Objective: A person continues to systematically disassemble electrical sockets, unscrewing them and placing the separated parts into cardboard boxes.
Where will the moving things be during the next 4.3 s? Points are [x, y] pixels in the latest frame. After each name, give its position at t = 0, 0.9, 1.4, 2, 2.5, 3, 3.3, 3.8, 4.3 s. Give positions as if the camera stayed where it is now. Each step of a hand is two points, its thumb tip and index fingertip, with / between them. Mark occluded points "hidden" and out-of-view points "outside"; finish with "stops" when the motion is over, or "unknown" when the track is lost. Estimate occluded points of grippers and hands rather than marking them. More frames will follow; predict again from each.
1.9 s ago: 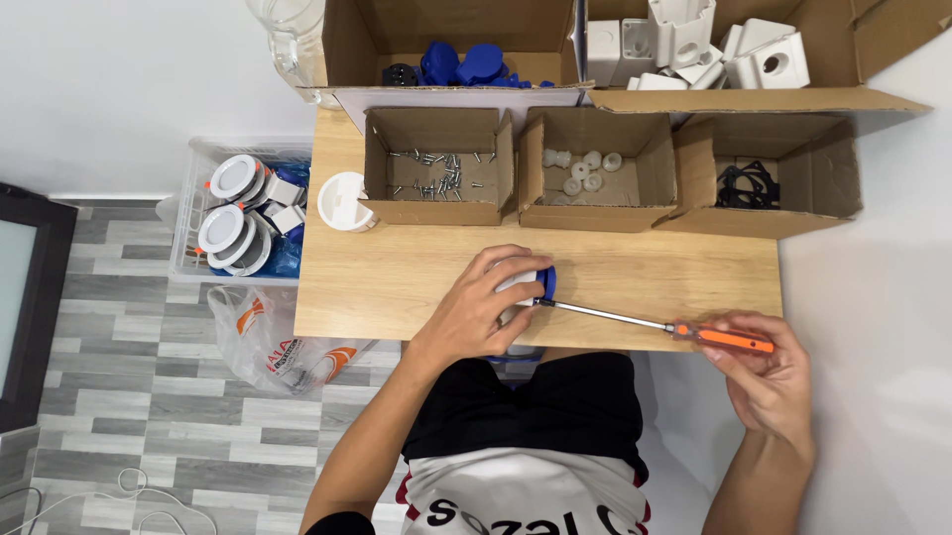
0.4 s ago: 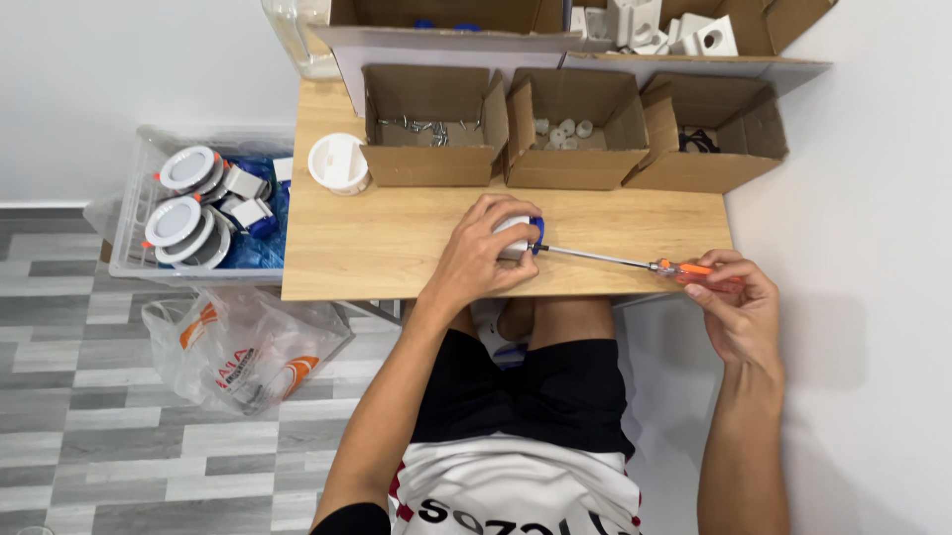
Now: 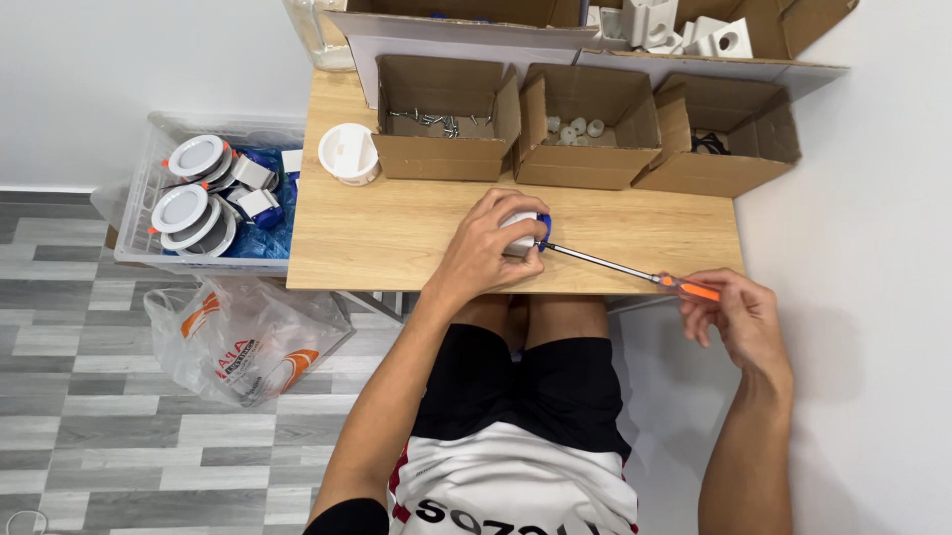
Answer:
orange-handled screwdriver: [646, 275] [648, 270] [658, 274] [659, 281] [659, 275] [647, 263] [657, 259] [650, 286] [646, 292]
small silver screw: [546, 245] [545, 247] [552, 249] [544, 246] [487, 110] hidden hidden hidden hidden
left hand: [538, 255]/[542, 248] [541, 259]/[542, 253] [538, 254]/[545, 250] [553, 250]/[552, 251] [496, 112]/[491, 116] [546, 262]/[541, 204] [535, 264]/[543, 223] [557, 275]/[554, 253] [554, 272]/[559, 254]
right hand: [717, 291]/[694, 278] [694, 298]/[702, 277] [708, 296]/[710, 313] [715, 314]/[730, 298] [716, 314]/[732, 299] [710, 290]/[722, 280] [725, 288]/[735, 281] [716, 303]/[723, 298] [710, 306]/[716, 301]

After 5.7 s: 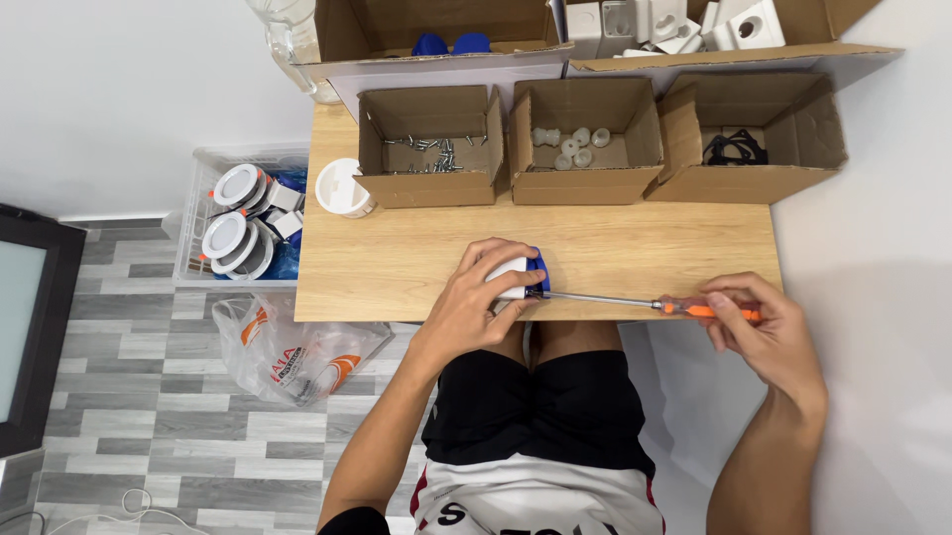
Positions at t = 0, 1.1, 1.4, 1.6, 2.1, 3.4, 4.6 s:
right hand: [717, 304]/[707, 307] [713, 329]/[731, 325] [709, 328]/[709, 303] [716, 319]/[701, 318] [723, 313]/[715, 289] [721, 325]/[719, 314] [711, 344]/[727, 310]

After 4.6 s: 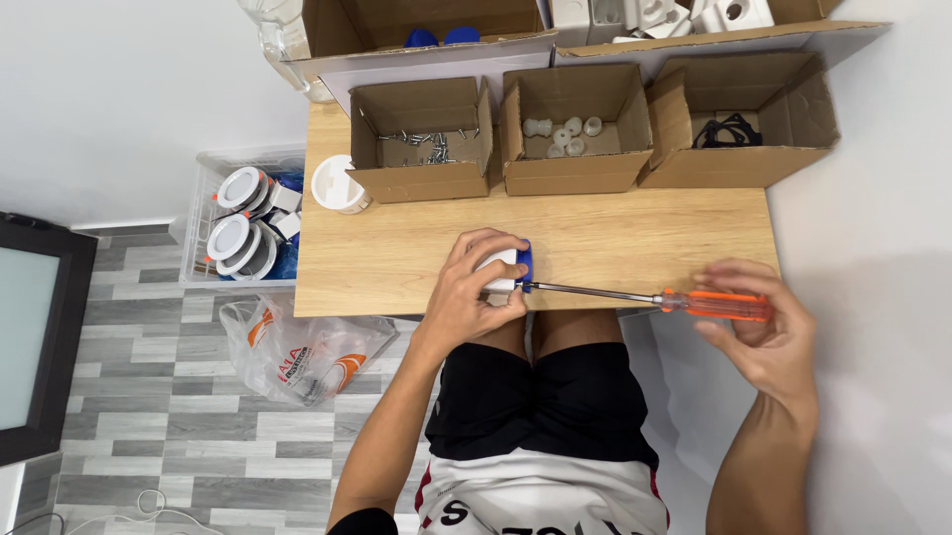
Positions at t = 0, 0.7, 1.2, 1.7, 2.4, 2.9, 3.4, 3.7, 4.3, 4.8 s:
orange-handled screwdriver: [652, 299] [658, 296] [680, 263] [641, 259] [617, 244] stops
white socket housing: [498, 269] [496, 260] [491, 262] [491, 264] [488, 259] [497, 255] [464, 240] [462, 239] stops
blue socket with black terminal block: [524, 266] [522, 259] [517, 258] [521, 259] [518, 255] [524, 252] [526, 254] [534, 252] [552, 256] [615, 273]
small silver screw: [527, 285] [526, 284] [482, 206] [426, 105] hidden hidden hidden hidden hidden hidden
black rubber gasket: hidden hidden hidden hidden hidden hidden [531, 254] [537, 246] [549, 246] [583, 209]
left hand: [521, 295]/[527, 283] [525, 293]/[525, 291] [528, 273]/[525, 265] [435, 121]/[422, 129] [509, 259]/[495, 231] [507, 239]/[516, 225] [472, 229]/[480, 218] [515, 239]/[522, 226] [538, 241]/[552, 240] [556, 220]/[565, 220]
right hand: [707, 329]/[722, 295] [724, 326]/[734, 326] [746, 291]/[760, 291] [694, 284]/[696, 278] [640, 274]/[643, 262] [525, 305]/[518, 223] [527, 292]/[523, 229] [527, 283]/[538, 232] [533, 284]/[564, 235] [578, 299]/[643, 258]

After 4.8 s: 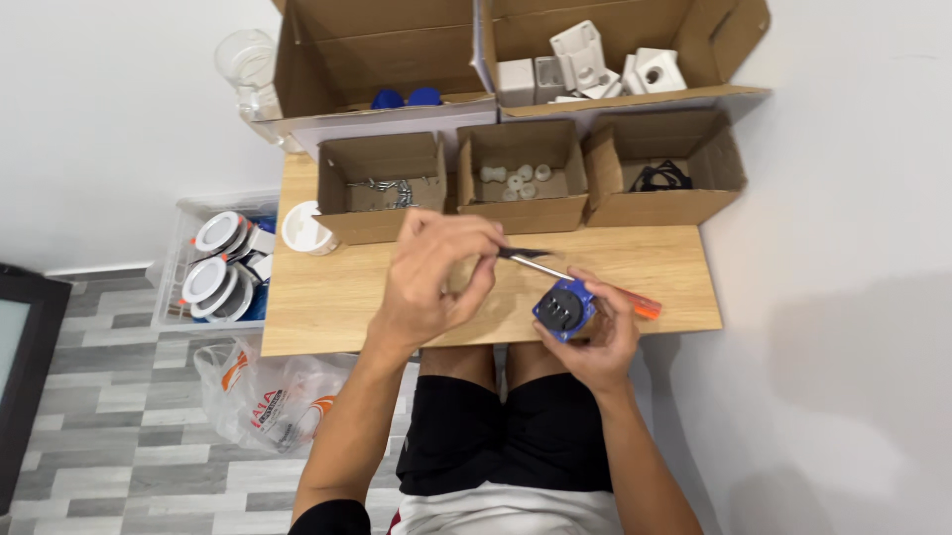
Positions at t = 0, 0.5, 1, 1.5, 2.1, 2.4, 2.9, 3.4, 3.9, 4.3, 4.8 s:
orange-handled screwdriver: [576, 279] [576, 279] [576, 279] [561, 299] [516, 399] [509, 401] [512, 406] [506, 405] [507, 400] [503, 398] [494, 402]
blue socket with black terminal block: [564, 309] [586, 352] [502, 348] [422, 344] [419, 335] [425, 337] [437, 336] [428, 328] [440, 332] [437, 327] [429, 331]
left hand: [500, 263]/[506, 263] [603, 209]/[599, 210] [517, 385]/[494, 338] [408, 364]/[423, 325] [397, 337]/[423, 318] [408, 336]/[432, 323] [428, 330]/[444, 325] [418, 321]/[434, 318] [431, 324]/[448, 321] [428, 322]/[442, 318] [419, 325]/[433, 318]
right hand: [533, 334]/[588, 295] [554, 370]/[613, 335] [514, 380]/[548, 333] [581, 322]/[578, 301] [542, 462]/[534, 412] [535, 460]/[523, 413] [527, 467]/[524, 419] [523, 460]/[517, 415] [521, 451]/[516, 414] [517, 451]/[511, 411] [512, 448]/[503, 414]

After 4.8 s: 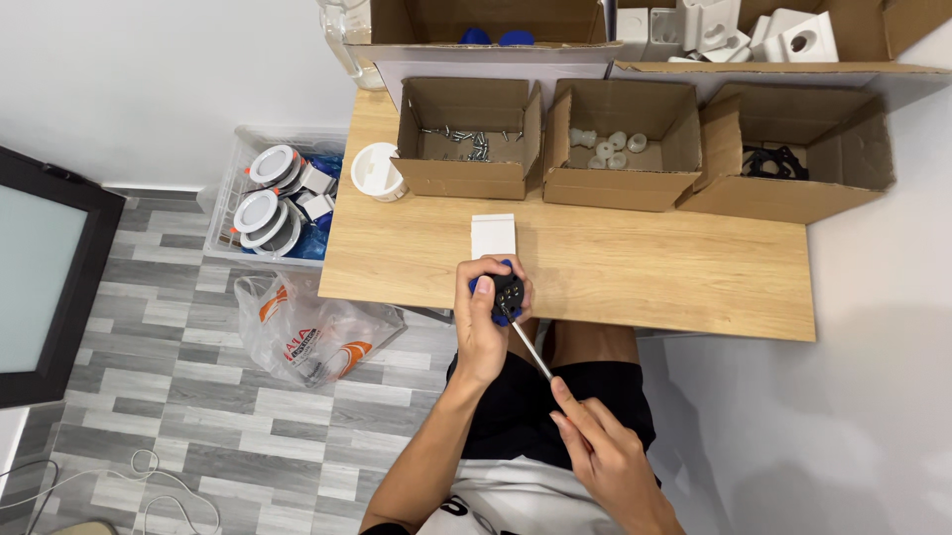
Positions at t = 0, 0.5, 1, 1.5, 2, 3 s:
orange-handled screwdriver: [549, 376] [552, 412] [560, 385] [588, 341] [628, 267] [597, 183]
blue socket with black terminal block: [503, 294] [506, 306] [510, 295] [451, 254] [473, 190] outside
left hand: [492, 287]/[505, 282] [489, 296]/[507, 294] [501, 292]/[519, 285] [434, 257]/[453, 238] [494, 250]/[453, 144] outside
right hand: [562, 424]/[559, 390] [567, 451]/[556, 400] [562, 433]/[562, 384] [607, 393]/[601, 353] [630, 292]/[632, 274] [689, 85]/outside

